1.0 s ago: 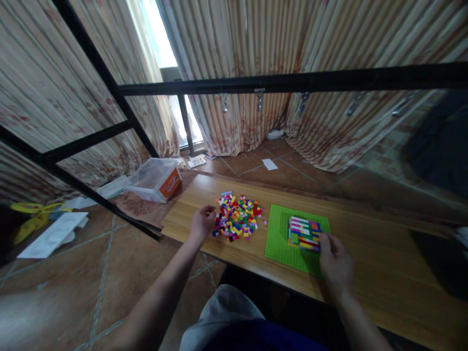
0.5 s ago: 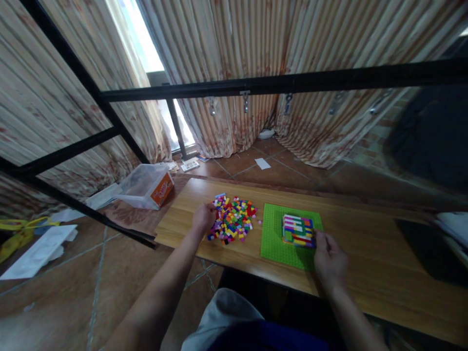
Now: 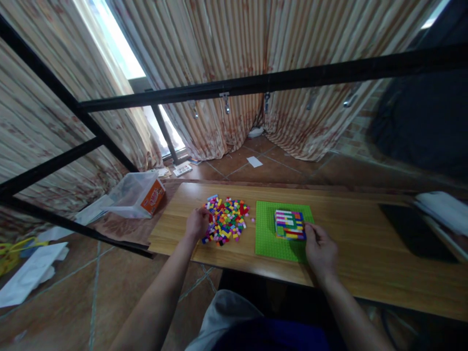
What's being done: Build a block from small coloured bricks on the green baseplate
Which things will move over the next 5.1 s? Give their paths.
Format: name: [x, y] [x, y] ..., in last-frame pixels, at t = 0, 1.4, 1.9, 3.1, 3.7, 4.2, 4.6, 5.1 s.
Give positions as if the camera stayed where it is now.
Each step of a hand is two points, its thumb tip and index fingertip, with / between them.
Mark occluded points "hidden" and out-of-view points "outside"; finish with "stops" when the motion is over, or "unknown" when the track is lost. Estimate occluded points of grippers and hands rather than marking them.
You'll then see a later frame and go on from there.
left hand: [207, 216]/[211, 217] [286, 230]/[291, 229] [296, 228]/[301, 227] [271, 233]/[277, 233] [222, 236]/[224, 232] [224, 240]/[225, 231] [230, 238]/[230, 232] [224, 243]/[222, 227]

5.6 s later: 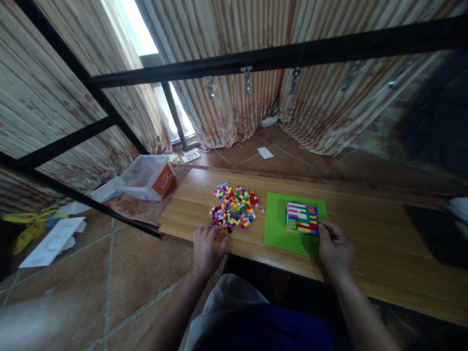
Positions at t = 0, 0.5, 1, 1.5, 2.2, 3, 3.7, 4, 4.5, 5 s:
long light blue brick: [222, 185] [222, 185] [222, 185] [222, 185] [222, 185] [222, 185] [222, 186] [223, 186] [223, 188] [254, 199]
small dark brick: hidden hidden [279, 223] [306, 222] hidden hidden hidden hidden hidden hidden
left hand: [224, 236]/[223, 229] [231, 231]/[231, 227] [276, 226]/[283, 223] [308, 222]/[310, 227] [303, 222]/[312, 210] [279, 227]/[286, 214] [218, 187]/[222, 182] [221, 188]/[224, 186] [219, 191]/[221, 189] [256, 202]/[256, 199]
right hand: [321, 225]/[317, 222] [321, 224]/[316, 222] [322, 224]/[314, 220] [322, 222]/[314, 219] [313, 219]/[312, 217] [314, 223]/[313, 221] [319, 225]/[315, 223] [323, 223]/[314, 221] [325, 222]/[314, 219] [331, 222]/[315, 218]

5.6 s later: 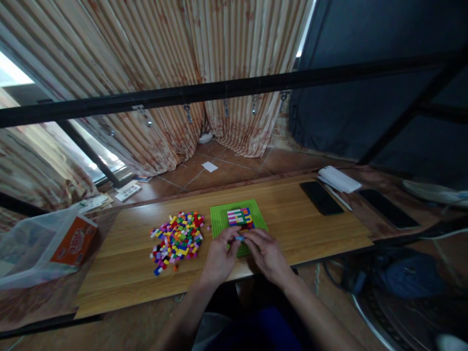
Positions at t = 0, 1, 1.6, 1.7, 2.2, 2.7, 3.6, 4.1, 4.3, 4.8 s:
long light blue brick: [238, 238] [252, 219] stops
small white brick: hidden hidden hidden hidden hidden hidden hidden [199, 238] [213, 233] [233, 228]
left hand: [238, 240]/[242, 229] [235, 246]/[232, 228] [235, 248]/[232, 229] [235, 248]/[232, 229] [233, 248]/[232, 229] [195, 269]/[198, 256] [179, 247]/[178, 247] [196, 240]/[200, 238] [213, 237]/[217, 234] [232, 232]/[236, 230]
right hand: [247, 241]/[238, 236] [253, 218]/[251, 219] [251, 217]/[253, 221] [250, 217]/[252, 221] [259, 216]/[258, 222] [259, 223]/[258, 228] [258, 225]/[258, 230] [258, 225]/[256, 228] stops

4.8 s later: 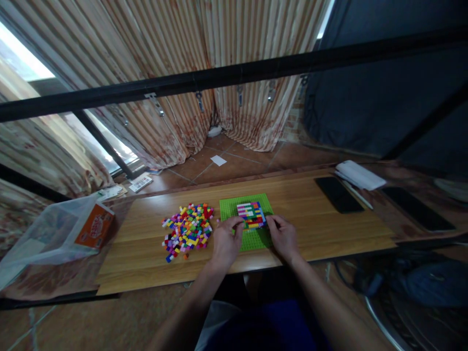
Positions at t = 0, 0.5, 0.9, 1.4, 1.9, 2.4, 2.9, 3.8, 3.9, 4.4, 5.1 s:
small white brick: [242, 221] [209, 229] hidden hidden hidden hidden hidden hidden hidden hidden hidden
yellow brick: hidden hidden hidden hidden hidden hidden [242, 222] [258, 220] stops
left hand: [241, 225]/[245, 223] [206, 234]/[210, 232] [195, 235]/[199, 230] [182, 224]/[185, 219] [182, 210]/[186, 209] [183, 209]/[185, 208] [239, 224]/[245, 223] [258, 222]/[262, 218] [258, 222]/[261, 217] [254, 230]/[260, 219] [211, 250]/[214, 237]

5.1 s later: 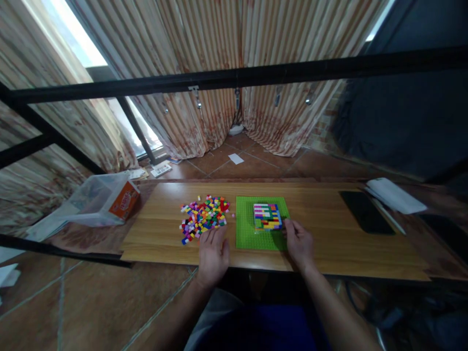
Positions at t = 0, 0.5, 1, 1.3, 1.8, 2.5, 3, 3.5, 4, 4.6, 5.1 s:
small pink brick: hidden hidden hidden hidden [188, 224] [252, 222] [265, 220] hidden hidden [267, 227] [267, 227]
left hand: [225, 240]/[229, 229] [203, 239]/[206, 232] [189, 235]/[189, 228] [182, 231]/[186, 226] [191, 227]/[192, 224] [253, 224]/[258, 223] [265, 221]/[269, 221] [266, 220]/[268, 221] [267, 224]/[270, 223] [256, 239]/[261, 227] [198, 250]/[200, 244]

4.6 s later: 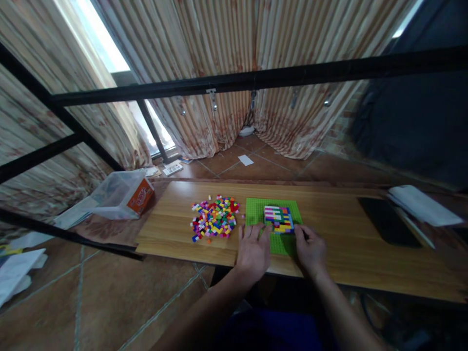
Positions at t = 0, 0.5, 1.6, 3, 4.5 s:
left hand: [266, 242]/[271, 229] [207, 248]/[209, 243] [270, 224]/[276, 224] [269, 223]/[271, 218] [267, 223]/[267, 220]

